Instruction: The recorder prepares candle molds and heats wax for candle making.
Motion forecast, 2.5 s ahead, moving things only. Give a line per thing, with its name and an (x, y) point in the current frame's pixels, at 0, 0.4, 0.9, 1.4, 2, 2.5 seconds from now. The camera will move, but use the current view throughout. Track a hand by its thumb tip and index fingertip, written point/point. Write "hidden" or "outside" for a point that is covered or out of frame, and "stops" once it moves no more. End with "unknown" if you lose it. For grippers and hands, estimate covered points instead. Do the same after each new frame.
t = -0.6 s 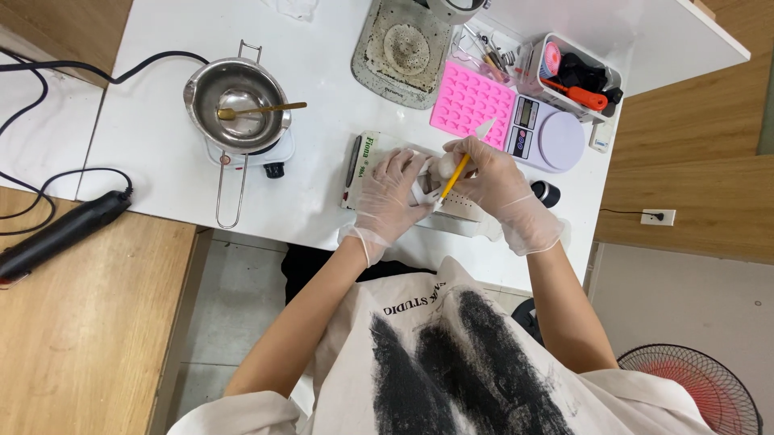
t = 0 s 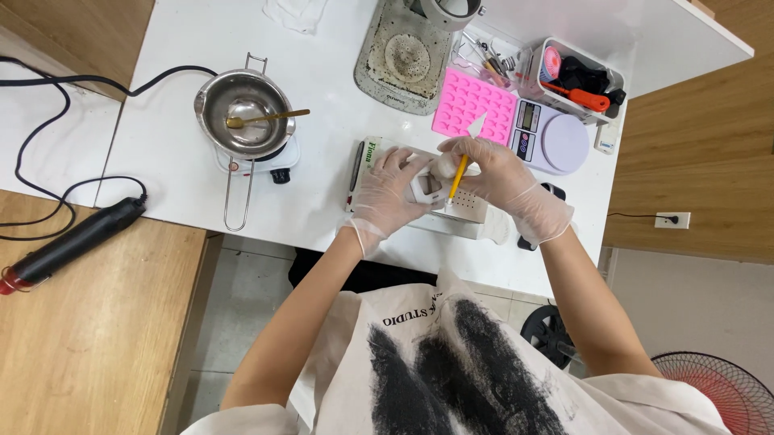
yellow-handled sculpting tool: (460, 173) (457, 168) (454, 175) (460, 167) (474, 177) (478, 168)
right hand: (448, 184)/(449, 153) (452, 182)/(443, 144) (448, 184)/(446, 153) (446, 185)/(462, 149) (453, 189)/(481, 166) (458, 179)/(482, 159)

